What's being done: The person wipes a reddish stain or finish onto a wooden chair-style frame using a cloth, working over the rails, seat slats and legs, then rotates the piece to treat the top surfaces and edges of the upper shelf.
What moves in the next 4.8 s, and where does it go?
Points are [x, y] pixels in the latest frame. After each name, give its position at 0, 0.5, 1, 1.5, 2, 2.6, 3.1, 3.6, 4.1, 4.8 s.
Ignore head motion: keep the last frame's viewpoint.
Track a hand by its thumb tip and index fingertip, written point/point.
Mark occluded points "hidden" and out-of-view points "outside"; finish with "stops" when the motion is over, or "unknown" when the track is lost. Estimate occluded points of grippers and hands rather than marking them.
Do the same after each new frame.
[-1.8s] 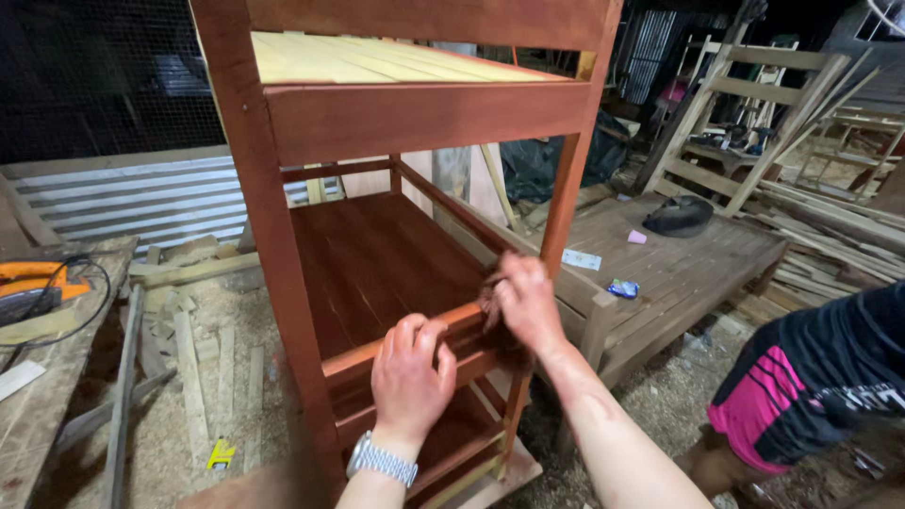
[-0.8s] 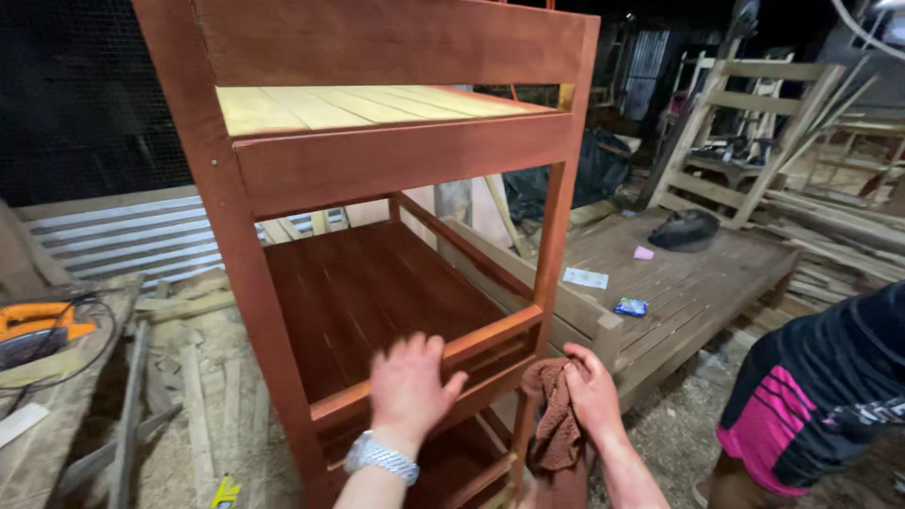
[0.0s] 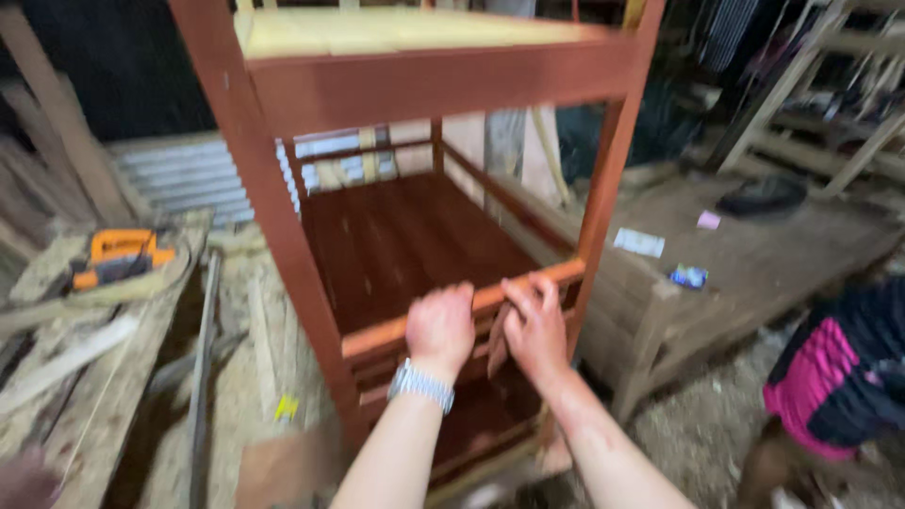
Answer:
red-stained wooden three-tier shelf: [417, 238] [418, 229] [407, 204] [411, 184] [406, 159] [404, 168] [411, 165] [397, 171] stops
reddish-brown staining cloth: [498, 339] [493, 316] [484, 304] [514, 261] [471, 264] [425, 216] [428, 248] [507, 191] [367, 196] [516, 198]
left hand: [463, 306]/[465, 304] [456, 287]/[458, 280] [440, 256]/[441, 249] [434, 209]/[438, 207] [429, 181]/[430, 176] [347, 232]/[303, 214] [345, 222]/[309, 211] [324, 218]/[293, 209] [322, 205]/[295, 196] [317, 202]/[290, 196]
right hand: [514, 311]/[507, 287] [508, 285]/[501, 260] [494, 256]/[493, 225] [561, 223]/[585, 212] [421, 246]/[436, 210] [423, 218]/[435, 190] [358, 213]/[367, 180] [509, 185]/[506, 162] [364, 205]/[357, 194] [522, 182]/[527, 166]

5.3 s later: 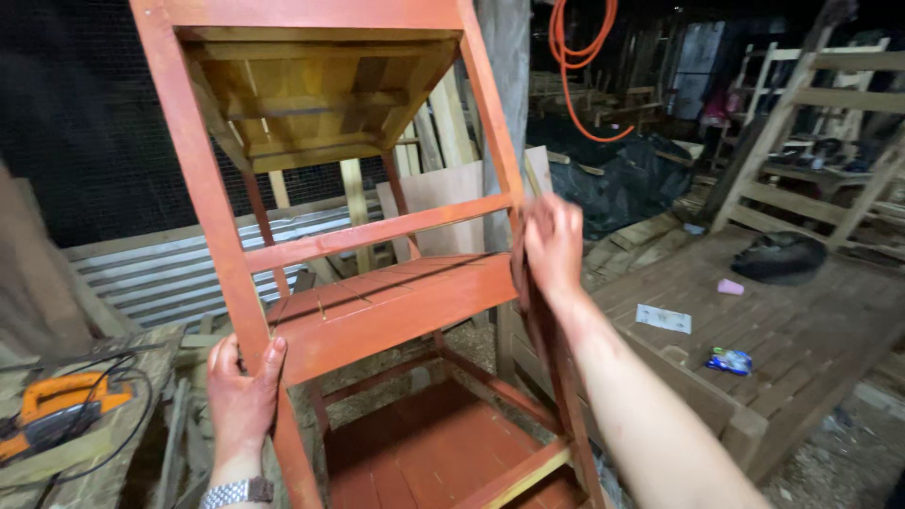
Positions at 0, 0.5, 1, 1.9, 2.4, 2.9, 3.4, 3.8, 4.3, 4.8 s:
reddish-brown staining cloth: [529, 269] [519, 258] [547, 307] [533, 258] [552, 283] [530, 284] [533, 295] [553, 319] [514, 368] [503, 339]
left hand: [283, 345]/[255, 338] [372, 304]/[360, 269] [436, 297]/[403, 291] [441, 295]/[405, 258] [444, 299]/[410, 259] [444, 304]/[412, 273] [444, 304]/[408, 275] [447, 307]/[415, 272] [447, 316]/[413, 284] [445, 317]/[414, 282]
right hand: [529, 221]/[541, 199] [511, 234]/[533, 205] [552, 272]/[563, 263] [524, 257]/[561, 222] [530, 302]/[571, 275] [524, 290]/[540, 252] [535, 281]/[571, 254] [544, 331]/[587, 312] [529, 353]/[529, 315] [539, 314]/[526, 282]

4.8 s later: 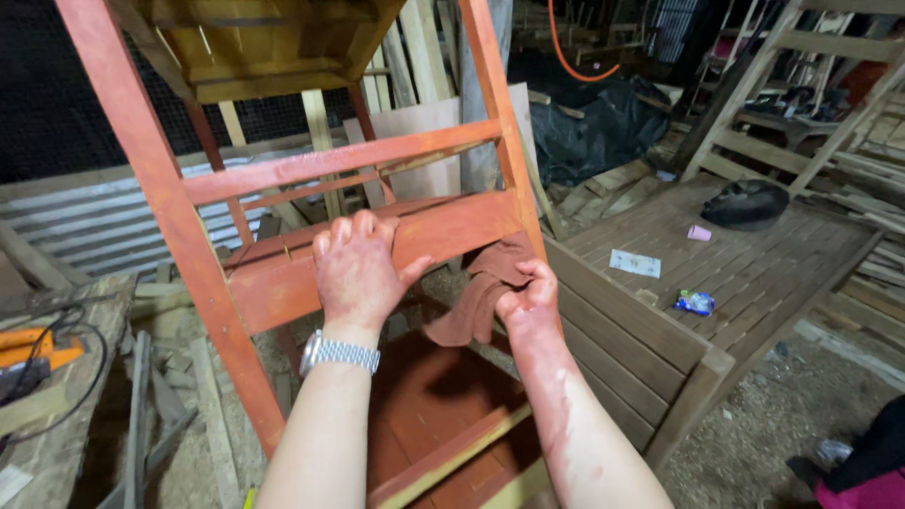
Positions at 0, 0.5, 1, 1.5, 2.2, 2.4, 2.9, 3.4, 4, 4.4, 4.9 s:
red-stained wooden three-tier shelf: [361, 216] [357, 219] [363, 217] [357, 213] [362, 214] [370, 214] [365, 211] [367, 214] [355, 214] [352, 213] [347, 199]
reddish-brown staining cloth: [485, 287] [507, 280] [488, 280] [564, 192] [521, 230] [535, 239] [530, 152] [522, 225] [505, 203] [502, 210] [487, 135]
left hand: [427, 265]/[393, 229] [428, 265]/[394, 230] [431, 263]/[393, 232] [438, 267]/[401, 231] [450, 264]/[415, 226] [452, 266]/[417, 234] [451, 264]/[417, 226] [446, 267]/[415, 226] [435, 276]/[402, 233] [431, 173]/[401, 148] [426, 187]/[399, 182]
right hand: [522, 261]/[509, 229] [537, 268]/[525, 238] [526, 255]/[513, 236] [510, 223]/[527, 191] [510, 201]/[521, 193] [558, 166]/[542, 182] [494, 155]/[521, 104] [522, 178]/[542, 146] [496, 107]/[520, 87] [497, 120]/[516, 114] [474, 131]/[522, 79]

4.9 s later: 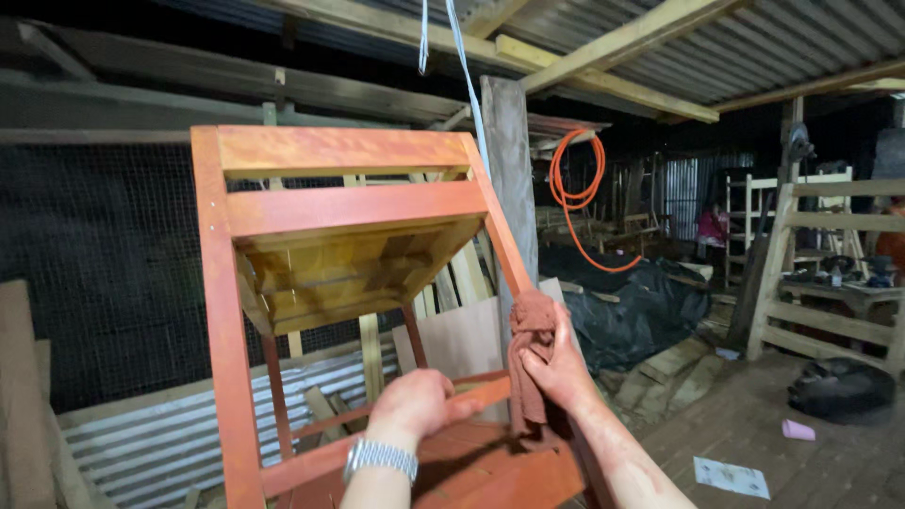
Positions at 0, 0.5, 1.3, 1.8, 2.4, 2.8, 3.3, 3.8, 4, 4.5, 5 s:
red-stained wooden three-tier shelf: [396, 424] [401, 436] [397, 444] [418, 467] [417, 448] [419, 445] [424, 466] [411, 457] [414, 449] [415, 459] [416, 450]
reddish-brown staining cloth: [532, 346] [494, 259] [512, 325] [549, 315] [575, 444] [540, 420] [516, 377] [525, 353] [516, 357] [498, 371] [521, 367]
left hand: [476, 408]/[448, 401] [487, 439]/[454, 431] [497, 434]/[461, 421] [514, 437]/[471, 428] [507, 408]/[469, 401] [507, 400]/[469, 398] [529, 435]/[486, 430] [509, 408]/[466, 407] [510, 407]/[471, 408] [521, 420]/[482, 416] [504, 403]/[467, 403]
right hand: [519, 343]/[557, 294] [483, 236]/[518, 192] [511, 287]/[540, 268] [548, 317]/[578, 284] [594, 434]/[596, 401] [540, 439]/[546, 405] [497, 422]/[488, 393] [506, 412]/[508, 377] [500, 410]/[500, 379] [475, 418]/[474, 396] [506, 430]/[506, 414]

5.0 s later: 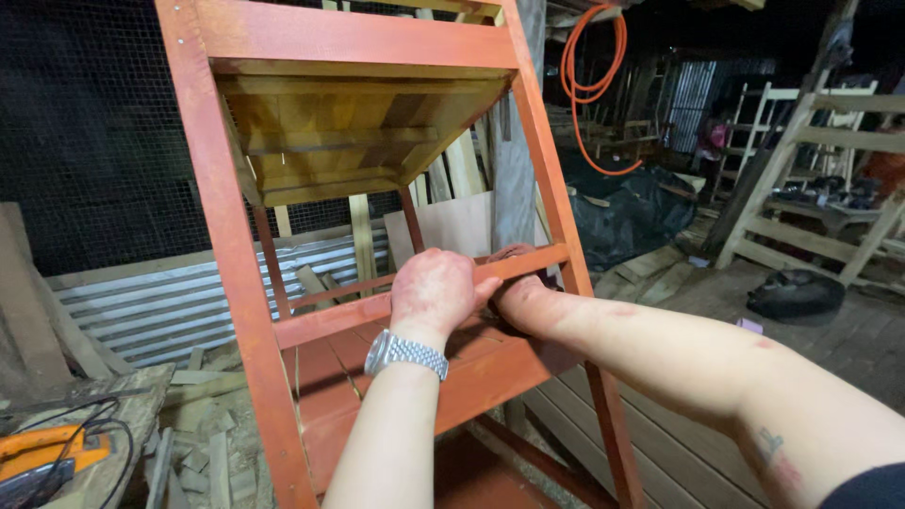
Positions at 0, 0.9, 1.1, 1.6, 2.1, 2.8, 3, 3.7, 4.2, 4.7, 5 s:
red-stained wooden three-tier shelf: [410, 322] [410, 317] [409, 319] [406, 319] [414, 317] [418, 318] [418, 322] [414, 313] [409, 317] [403, 322] [391, 312]
reddish-brown staining cloth: [512, 257] [537, 308] [536, 310] [544, 314] [319, 403] [529, 263] [458, 274] [543, 295] [612, 226] [549, 266] [573, 360]
left hand: [498, 285]/[461, 284] [478, 264]/[443, 261] [470, 263]/[436, 261] [295, 494]/[321, 484] [288, 506]/[307, 501] [315, 492]/[320, 500] [325, 492]/[331, 494] [300, 451]/[312, 446] [294, 446]/[312, 446] [282, 454]/[302, 452] [280, 443]/[301, 441]
right hand: [491, 312]/[493, 299] [540, 335]/[551, 294] [532, 340]/[539, 298] [534, 334]/[540, 297] [287, 460]/[308, 393] [528, 286]/[539, 248] [447, 291]/[431, 270] [557, 262]/[539, 241] [628, 206]/[636, 195] [565, 302]/[568, 259] [585, 377]/[574, 346]

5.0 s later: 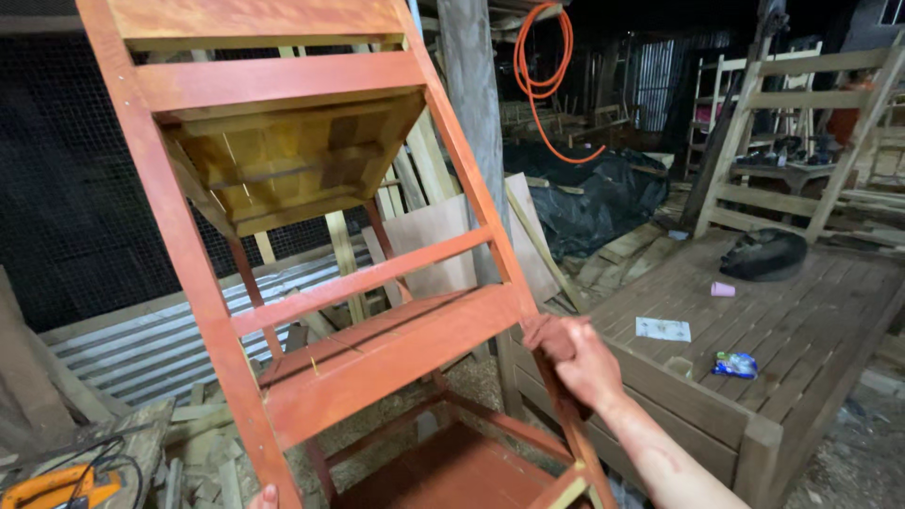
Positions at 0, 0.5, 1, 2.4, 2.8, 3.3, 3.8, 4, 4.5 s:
red-stained wooden three-tier shelf: [375, 318] [384, 317] [380, 315] [385, 319] [380, 308] [390, 306] [416, 312] stops
reddish-brown staining cloth: [549, 339] [508, 279] [254, 451] [512, 316] [575, 425] [481, 503] [556, 487] [591, 461] [575, 489]
left hand: [282, 454]/[303, 452] [271, 488]/[296, 486] [273, 481]/[285, 464] [260, 460]/[269, 454] [251, 437]/[263, 432] [261, 426]/[278, 426] [304, 422]/[314, 426] [309, 427]/[317, 423] [306, 431]/[318, 436]
right hand: [562, 353]/[548, 326] [486, 303]/[499, 273] [270, 473]/[245, 454] [521, 339]/[504, 318] [575, 435]/[565, 406] outside/[475, 497] [597, 423]/[597, 419] [606, 416]/[626, 401] [585, 462]/[595, 432]

